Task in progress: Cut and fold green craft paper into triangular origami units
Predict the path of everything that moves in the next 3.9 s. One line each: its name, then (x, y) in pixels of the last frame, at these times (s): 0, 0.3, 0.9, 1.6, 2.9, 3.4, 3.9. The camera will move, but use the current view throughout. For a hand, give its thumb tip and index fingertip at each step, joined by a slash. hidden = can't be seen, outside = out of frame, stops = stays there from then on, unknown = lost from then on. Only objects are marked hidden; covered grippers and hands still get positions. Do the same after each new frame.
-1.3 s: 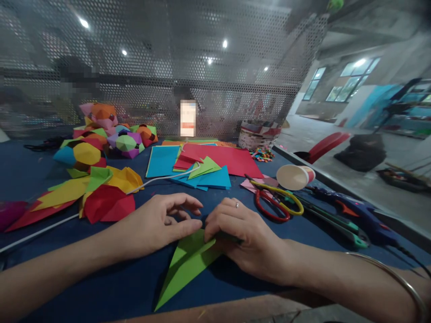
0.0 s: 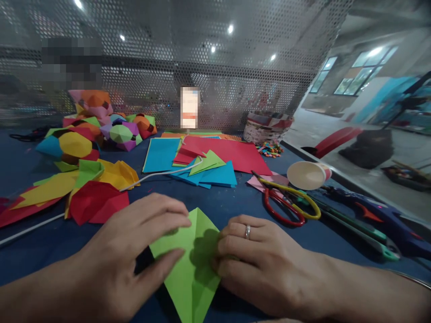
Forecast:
green origami paper sheet: (193, 256) (196, 256) (195, 234) (197, 235) stops
left hand: (173, 248)/(190, 228) (168, 276)/(192, 267) (182, 232)/(163, 251) (181, 227)/(155, 244) (171, 239)/(205, 248) (164, 255)/(207, 253) unknown
right hand: (219, 266)/(230, 283) (220, 266)/(233, 285) (218, 232)/(222, 243) (219, 232)/(236, 246) (220, 233)/(236, 245) (213, 237)/(226, 240) (218, 250)/(213, 214)

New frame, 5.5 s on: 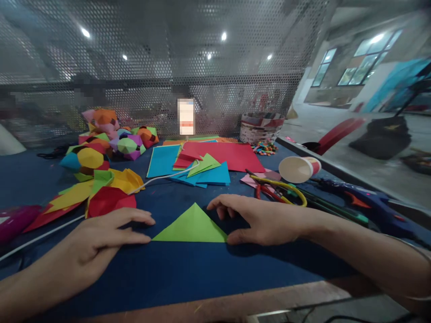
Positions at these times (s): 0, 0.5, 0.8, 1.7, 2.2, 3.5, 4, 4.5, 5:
green origami paper sheet: (193, 227) (194, 225) (197, 206) (197, 234) (195, 231) (196, 230) (198, 231) (196, 238) (199, 234)
left hand: (130, 227)/(151, 240) (191, 217)/(195, 207) (173, 213)/(181, 225) unknown
right hand: (226, 246)/(208, 213) (216, 260)/(207, 214) (211, 234)/(205, 218) (215, 243)/(210, 253) (203, 261)/(214, 256) (204, 247)/(219, 242) (208, 253)/(213, 230) (219, 244)/(215, 238) (222, 256)/(202, 274)

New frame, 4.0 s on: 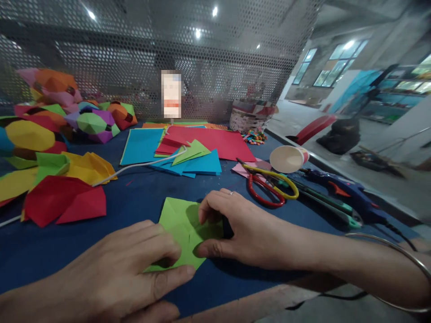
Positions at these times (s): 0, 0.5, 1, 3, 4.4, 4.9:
green origami paper sheet: (185, 231) (182, 238) (186, 234) (188, 228) (203, 235) (197, 231)
right hand: (197, 255)/(203, 227) (209, 243)/(205, 237) (214, 260)/(190, 284) (222, 275)/(186, 288) (225, 262)/(217, 261) (201, 238)/(213, 236)

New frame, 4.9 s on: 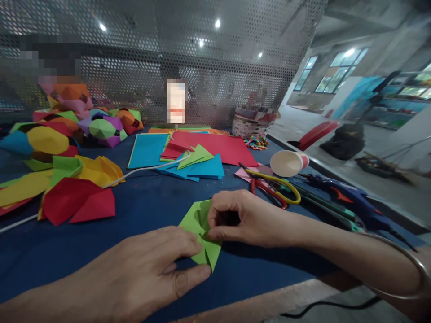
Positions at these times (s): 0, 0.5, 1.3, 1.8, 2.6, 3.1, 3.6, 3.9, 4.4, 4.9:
green origami paper sheet: (201, 232) (201, 231) (204, 231) (206, 230) (211, 224) (207, 226) (203, 227) (204, 229) (202, 229) (203, 226)
right hand: (206, 239)/(217, 238) (208, 236)/(218, 235) (205, 256)/(212, 226) (211, 214)/(208, 197) (221, 206)/(208, 203) (243, 219)/(210, 226) (226, 249)/(222, 246) (221, 241)/(219, 232) (205, 232)/(215, 227) (206, 230)/(217, 227)

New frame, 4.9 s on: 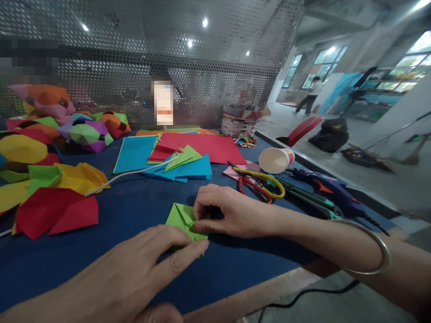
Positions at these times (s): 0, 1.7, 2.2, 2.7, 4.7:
green origami paper sheet: (188, 227) (161, 214) (140, 172) (155, 174) (158, 176)
left hand: outside/(207, 250) (168, 192)/(158, 192) (140, 158)/(141, 161) (149, 170)/(149, 167) (144, 184)/(151, 175)
right hand: (192, 231)/(203, 227) (171, 194)/(178, 188) unknown

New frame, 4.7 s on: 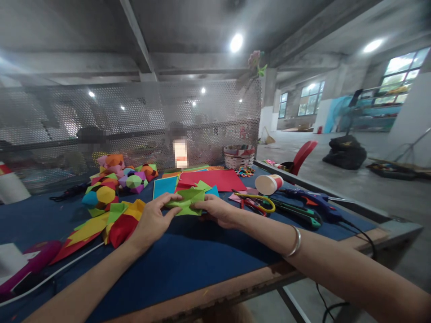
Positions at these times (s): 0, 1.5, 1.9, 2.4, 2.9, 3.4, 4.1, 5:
left hand: (180, 206)/(182, 201) (178, 203)/(180, 208) (179, 203)/(181, 208) (183, 207)/(184, 213) (179, 203)/(179, 205) (179, 204)/(179, 194) (190, 207)/(188, 216) (190, 208)/(188, 220)
right hand: (185, 201)/(184, 202) (191, 208)/(194, 213) (192, 209)/(194, 212) (193, 212)/(198, 214) unknown

